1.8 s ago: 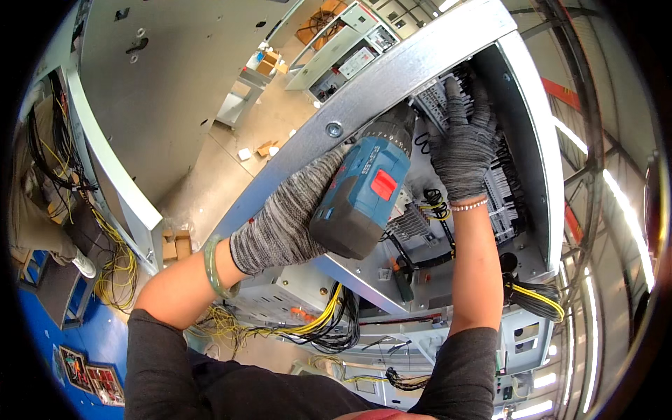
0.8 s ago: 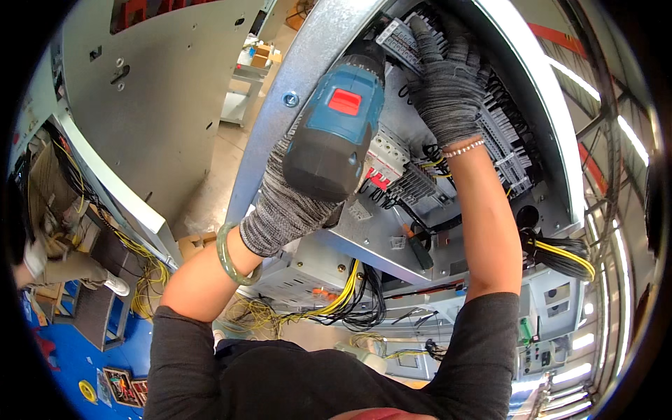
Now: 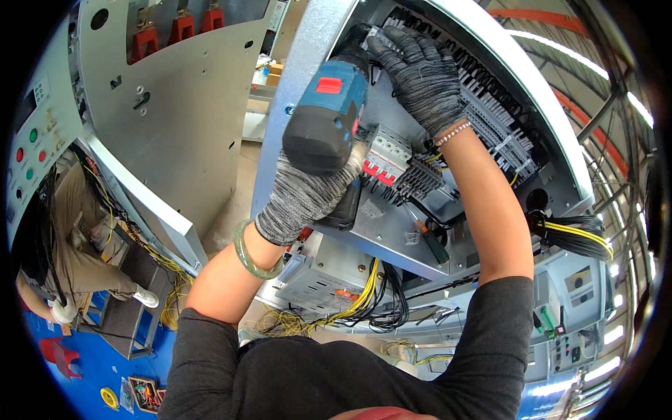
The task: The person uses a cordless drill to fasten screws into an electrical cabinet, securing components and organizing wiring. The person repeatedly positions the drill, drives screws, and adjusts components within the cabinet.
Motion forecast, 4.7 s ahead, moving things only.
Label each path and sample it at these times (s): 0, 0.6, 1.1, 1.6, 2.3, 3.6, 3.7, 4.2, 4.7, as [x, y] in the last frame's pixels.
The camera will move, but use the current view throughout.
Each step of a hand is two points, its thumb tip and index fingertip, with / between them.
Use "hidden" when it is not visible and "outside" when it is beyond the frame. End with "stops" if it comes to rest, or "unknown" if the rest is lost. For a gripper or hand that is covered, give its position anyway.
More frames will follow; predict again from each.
blue and black cordless drill: [328, 118] [300, 113] [304, 100] [318, 101] [373, 122] [309, 81] [308, 76] [308, 72] [314, 67]
left hand: [360, 159]/[352, 125] [342, 143]/[338, 125] [342, 140]/[340, 122] [342, 142]/[332, 113] [372, 175]/[340, 117] [346, 125]/[330, 103] [343, 123]/[327, 103] [341, 120]/[324, 98] [349, 117]/[332, 103]
right hand: [401, 66]/[372, 41] [366, 51]/[352, 31] [385, 51]/[366, 24] [419, 88]/[420, 53] [397, 71]/[401, 43] [389, 50]/[385, 33] [385, 51]/[384, 34] [382, 57]/[376, 32] [382, 56]/[385, 31]

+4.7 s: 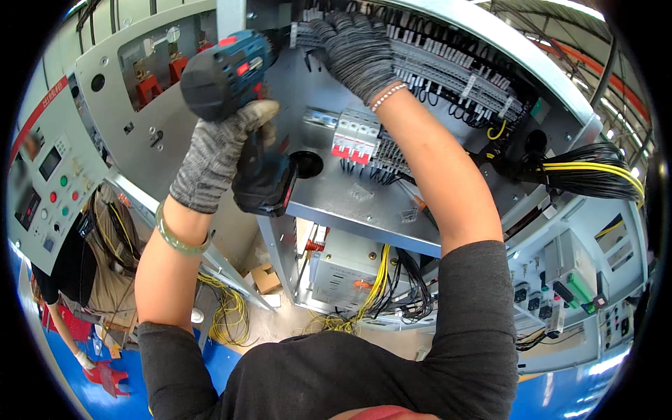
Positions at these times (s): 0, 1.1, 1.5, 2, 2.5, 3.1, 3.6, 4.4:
blue and black cordless drill: [235, 80] [232, 76] [246, 174] [231, 95] [230, 96] [228, 98] [233, 89] [251, 83]
left hand: [270, 108]/[267, 101] [262, 108]/[262, 101] [266, 105]/[265, 100] [271, 111]/[267, 102] [267, 105]/[265, 95] [262, 106]/[257, 86] [269, 107]/[265, 99] [280, 115]/[271, 99]

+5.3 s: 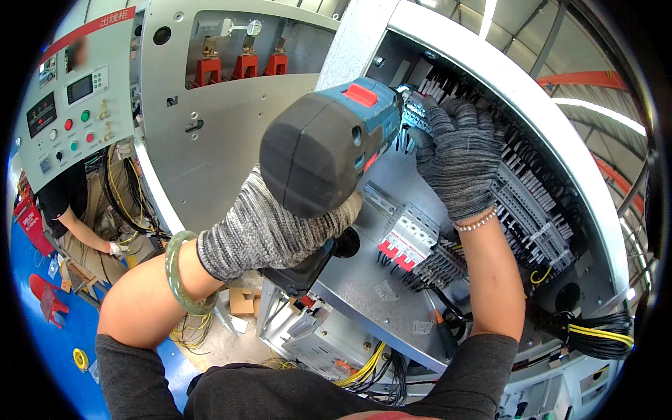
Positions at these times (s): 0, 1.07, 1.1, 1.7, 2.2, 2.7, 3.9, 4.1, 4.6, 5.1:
blue and black cordless drill: [331, 145] [323, 148] [323, 148] [321, 146] [320, 148] [318, 149] [315, 144] [313, 142] hidden hidden
left hand: [358, 208]/[346, 170] [337, 205]/[343, 182] [338, 205]/[344, 182] [337, 211]/[341, 182] [337, 211]/[348, 182] [338, 203]/[347, 174] [329, 204]/[342, 176] [329, 206]/[342, 177] unknown

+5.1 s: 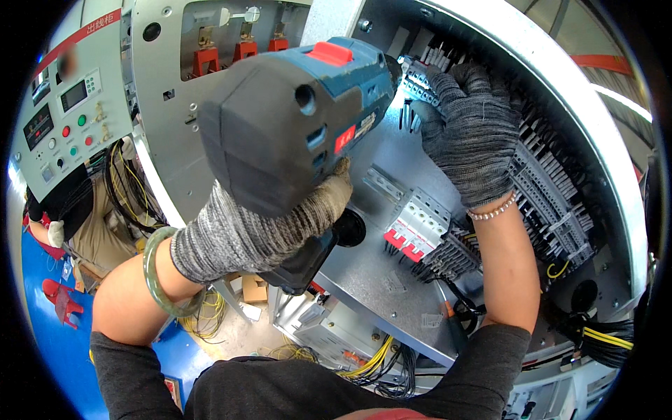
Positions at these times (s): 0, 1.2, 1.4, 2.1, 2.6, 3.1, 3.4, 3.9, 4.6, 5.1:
blue and black cordless drill: hidden [293, 121] [296, 120] [299, 118] [299, 119] [303, 122] [305, 126] stops

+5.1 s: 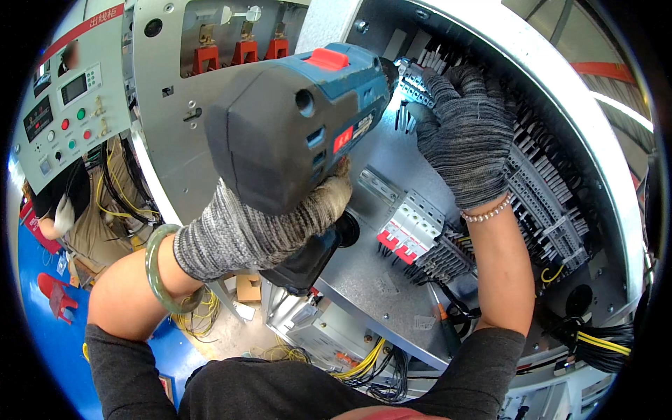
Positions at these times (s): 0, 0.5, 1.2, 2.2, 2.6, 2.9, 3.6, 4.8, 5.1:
blue and black cordless drill: [302, 126] [309, 125] [315, 151] [286, 166] [269, 152] [272, 152] [302, 117] [299, 109] [297, 111]
left hand: [344, 198]/[346, 172] [331, 200]/[338, 172] [339, 213]/[341, 179] [314, 228]/[325, 206] [315, 218]/[320, 192] [318, 214]/[320, 183] [335, 183]/[338, 162] [329, 167]/[327, 138] [335, 176]/[335, 144]
right hand: [423, 104]/[426, 70] [424, 105]/[423, 69] [420, 114]/[425, 77] [413, 121]/[422, 86] [420, 106]/[422, 74] [427, 107]/[425, 78] [429, 100]/[429, 62] [422, 98]/[429, 75] [424, 98]/[432, 75]

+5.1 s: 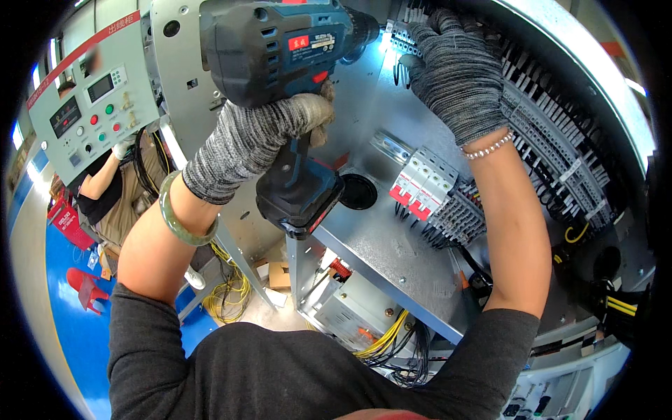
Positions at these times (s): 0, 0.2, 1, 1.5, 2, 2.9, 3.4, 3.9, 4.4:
blue and black cordless drill: [290, 63] [287, 65] [293, 62] [294, 62] [302, 60] [352, 98] [397, 132] [378, 118] [350, 108]
left hand: [325, 112]/[329, 91] [321, 115]/[323, 95] [327, 114]/[328, 97] [329, 132]/[334, 105] [329, 99]/[333, 65] [336, 166]/[351, 115] [344, 161]/[356, 112] [347, 154]/[356, 111] [316, 154]/[344, 98]
right hand: [415, 51]/[421, 30] [419, 49]/[420, 30] [313, 133]/[360, 83] [221, 153]/[306, 73] [231, 148]/[315, 74] [260, 190]/[316, 123] [327, 202]/[340, 179] [288, 228]/[310, 150] [257, 222]/[274, 138]

